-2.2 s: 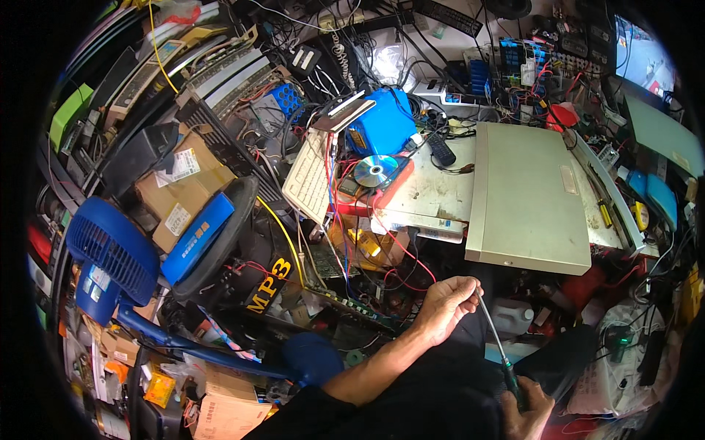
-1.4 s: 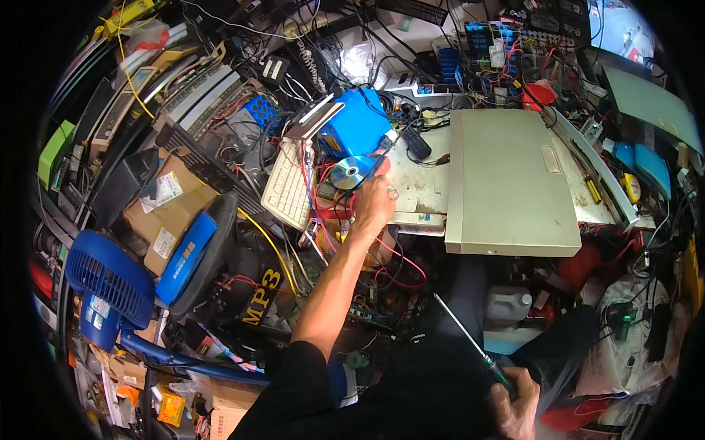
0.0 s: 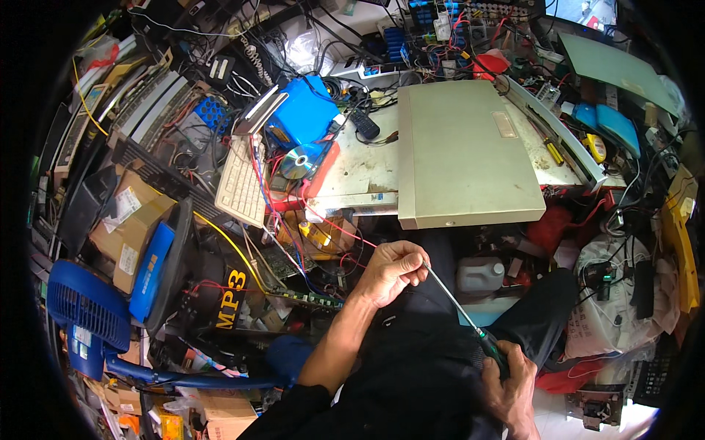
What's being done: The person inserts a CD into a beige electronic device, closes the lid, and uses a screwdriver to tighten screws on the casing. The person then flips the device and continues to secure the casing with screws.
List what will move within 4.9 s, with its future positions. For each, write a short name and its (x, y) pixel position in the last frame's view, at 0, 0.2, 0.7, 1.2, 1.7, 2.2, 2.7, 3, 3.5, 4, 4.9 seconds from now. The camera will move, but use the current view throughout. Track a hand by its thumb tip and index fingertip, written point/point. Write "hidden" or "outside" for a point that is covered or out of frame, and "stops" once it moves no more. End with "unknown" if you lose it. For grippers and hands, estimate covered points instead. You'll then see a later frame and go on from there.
green-handled screwdriver: (475, 328) (475, 323) (459, 303) (460, 303) (451, 300) (459, 297) (457, 297) (459, 299) (457, 299) (451, 295) (570, 245)
left hand: (417, 253)/(422, 257) (431, 247)/(434, 255) (445, 228)/(456, 230) (446, 229)/(459, 229) (450, 264)/(458, 270) (464, 260)/(461, 266) (466, 264)/(462, 270) (460, 262)/(460, 271) (465, 259)/(461, 266) (404, 229)/(397, 230) (353, 168)/(351, 166)
right hand: (491, 361)/(497, 350) (485, 355)/(488, 350) (452, 338)/(455, 337) (450, 336)/(458, 335) (451, 325)/(436, 332) (470, 324)/(452, 332) (477, 317)/(449, 329) (479, 313)/(449, 328) (463, 313)/(452, 315) (462, 304)/(442, 308) (557, 230)/(546, 228)

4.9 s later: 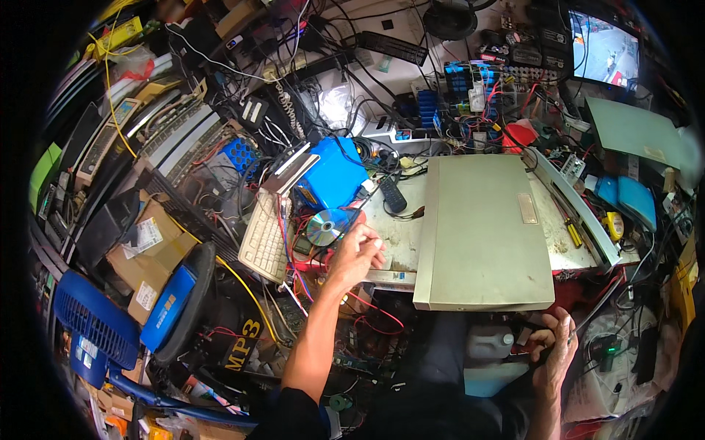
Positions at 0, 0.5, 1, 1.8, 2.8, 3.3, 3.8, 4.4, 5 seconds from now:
beige DVD player: (483, 232) (487, 236) (519, 274) (523, 273) (541, 268) (534, 281) (542, 284) (534, 277) (523, 281)
green-handled screwdriver: (577, 327) (560, 309) (557, 374) (617, 349) (651, 334) (623, 362) (616, 360) (607, 357) (596, 359)
black cable: hidden hidden hidden (409, 201) (431, 207) (403, 219) (421, 218) (400, 209) (413, 209)
left hand: (377, 240)/(376, 238) (401, 270)/(406, 279) (470, 355)/(475, 369) (405, 235)/(408, 230) (433, 217)/(427, 218) (398, 203)/(405, 210) (420, 198)/(425, 208) (402, 218)/(416, 224) (420, 218)/(426, 228)
right hand: (566, 315)/(557, 309) (538, 307)/(534, 315) (537, 369)/(533, 355) (592, 362)/(577, 351) (637, 353)/(617, 348) (583, 391)/(583, 383) (555, 409)/(577, 393) (557, 383)/(566, 373) (556, 384)/(552, 372)

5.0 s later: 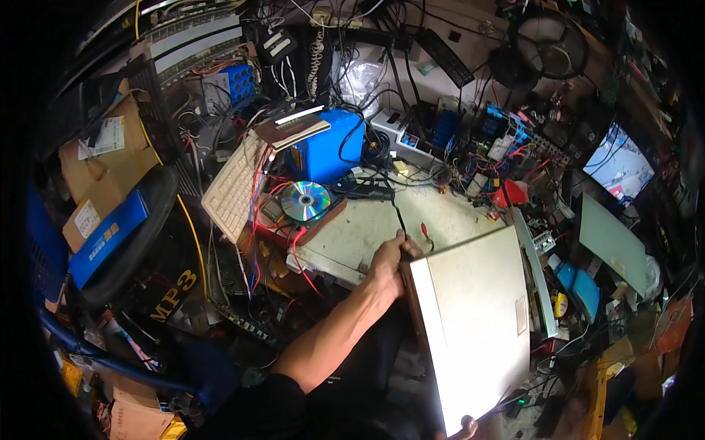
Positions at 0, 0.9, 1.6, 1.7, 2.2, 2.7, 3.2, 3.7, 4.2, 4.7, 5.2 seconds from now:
beige DVD player: (471, 321) (478, 337) (456, 327) (456, 329) (449, 329) stops
green-handled screwdriver: (507, 405) (507, 405) (550, 360) (524, 306) (406, 262) (404, 267) (403, 267) (407, 259) (412, 253) (410, 254) (410, 259)
black cable: (400, 220) (399, 238) (392, 239) (395, 238) (404, 230) (399, 231) (393, 234) (390, 233) (384, 234) (379, 240) (375, 240)
left hand: (400, 229)/(404, 242) (408, 269)/(413, 280) (396, 265)/(402, 279) (399, 264)/(403, 277) (403, 274)/(402, 272) (402, 268)/(395, 271) (393, 271)/(387, 272) (402, 265)/(399, 272) (376, 260)/(378, 256) (404, 285)/(398, 295) (404, 291)/(405, 293)
right hand: (467, 415)/(463, 404) (492, 414)/(474, 397) (523, 358)/(520, 363) (511, 316)/(509, 310) (416, 277)/(427, 278) (405, 281)/(429, 282) (405, 292)/(428, 288) (409, 290)/(434, 288) (413, 286)/(437, 283) (413, 288)/(435, 286) (414, 295)/(431, 291)

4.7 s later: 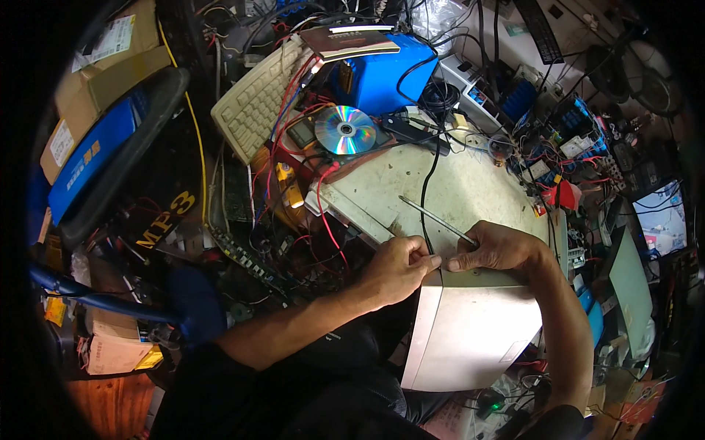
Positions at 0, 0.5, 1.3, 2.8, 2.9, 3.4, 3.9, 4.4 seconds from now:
beige DVD player: (473, 326) (474, 324) (470, 318) (463, 306) (462, 307) (509, 342) (598, 334) (580, 242)
green-handled screwdriver: (454, 229) (453, 234) (445, 237) (483, 382) (483, 381) (582, 412) hidden (694, 257)
black cable: (423, 200) (420, 200) (413, 196) (386, 205) stops
left hand: (436, 261)/(426, 269) (434, 268)/(434, 270) (432, 267)/(434, 265) (453, 268)/(443, 249) (456, 271)/(446, 251) (456, 242)/(465, 248) (462, 306)/(484, 325) (453, 291)/(473, 325)
right hand: (447, 270)/(469, 272) (447, 279)/(463, 277) (451, 292)/(472, 277) (464, 384)/(456, 384) (465, 381)/(457, 382) (567, 411)/(561, 405) (699, 237)/(697, 223) (688, 163)/(675, 179)

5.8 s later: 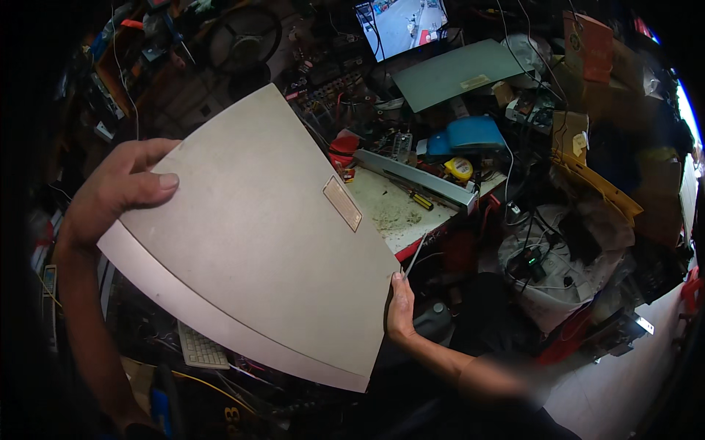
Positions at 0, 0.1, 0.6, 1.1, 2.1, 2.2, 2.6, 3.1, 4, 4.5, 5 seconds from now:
beige DVD player: (262, 236) (263, 239) (377, 315) (428, 294) (368, 303) (365, 306) (369, 315) (326, 293) (331, 274) (281, 249) (275, 248)
green-handled screwdriver: (414, 260) (417, 260) (523, 277) (549, 292) (465, 344) (462, 349) (430, 392) (371, 350) (388, 322) (327, 338) (316, 359)
left hand: (175, 186)/(193, 158) (165, 192)/(186, 161) (281, 271)/(294, 282) (357, 230)/(362, 236) (311, 311)/(308, 303) (317, 327)/(322, 319) (325, 313)/(330, 310) (305, 244)/(302, 254) (289, 259)/(300, 272) (223, 266)/(213, 236) (220, 303)/(241, 293)
right hand: (396, 273)/(384, 268) (400, 273)/(389, 268) (496, 295)/(491, 289) (542, 291)/(522, 306) (451, 370)/(438, 358) (444, 378)/(434, 359) (401, 421)/(409, 392) (340, 364)/(357, 371) (357, 350)/(358, 349) (314, 377)/(297, 368) (329, 377)/(344, 335)

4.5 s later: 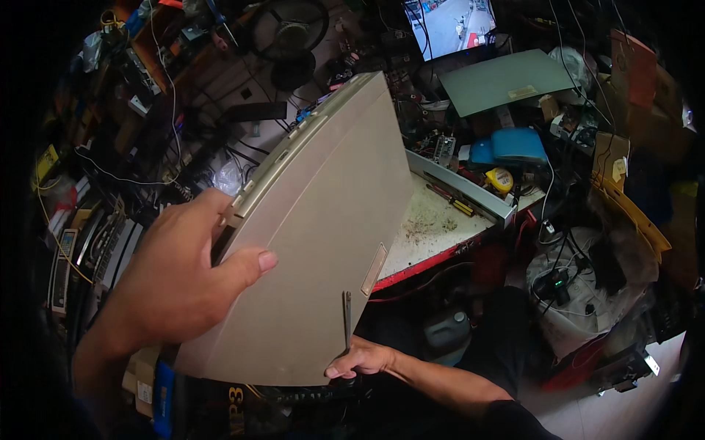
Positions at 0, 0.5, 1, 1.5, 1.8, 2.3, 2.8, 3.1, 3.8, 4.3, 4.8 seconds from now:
beige DVD player: (314, 242) (307, 240) (344, 283) (372, 264) (362, 248) (381, 255) (375, 255) (368, 253) stops
green-handled screwdriver: (347, 335) (335, 358) (332, 383) (370, 332) (375, 309) (415, 316) (402, 317) (388, 316) (402, 319) (441, 369) (432, 367)
black cable: hidden hidden hidden hidden hidden (306, 261) (304, 256) (310, 286) (300, 289) stops
left hand: (254, 256)/(245, 224) (243, 286)/(265, 278) (270, 280)/(288, 284) (329, 251)/(330, 253) (324, 223)/(323, 230) (296, 281)/(302, 276) (307, 269)/(310, 266) (302, 270)/(306, 265) (272, 245)/(275, 245) (367, 347)/(377, 353) (314, 334)/(324, 339)
right hand: (327, 373)/(311, 360) (346, 378)/(366, 336) (314, 383)/(329, 374) (336, 340)/(347, 345) (350, 311)/(358, 321) (399, 319)/(406, 333) (379, 322)/(386, 328) (363, 318)/(371, 332) (386, 337)/(392, 327) (449, 386)/(449, 365) (444, 388)/(444, 375)

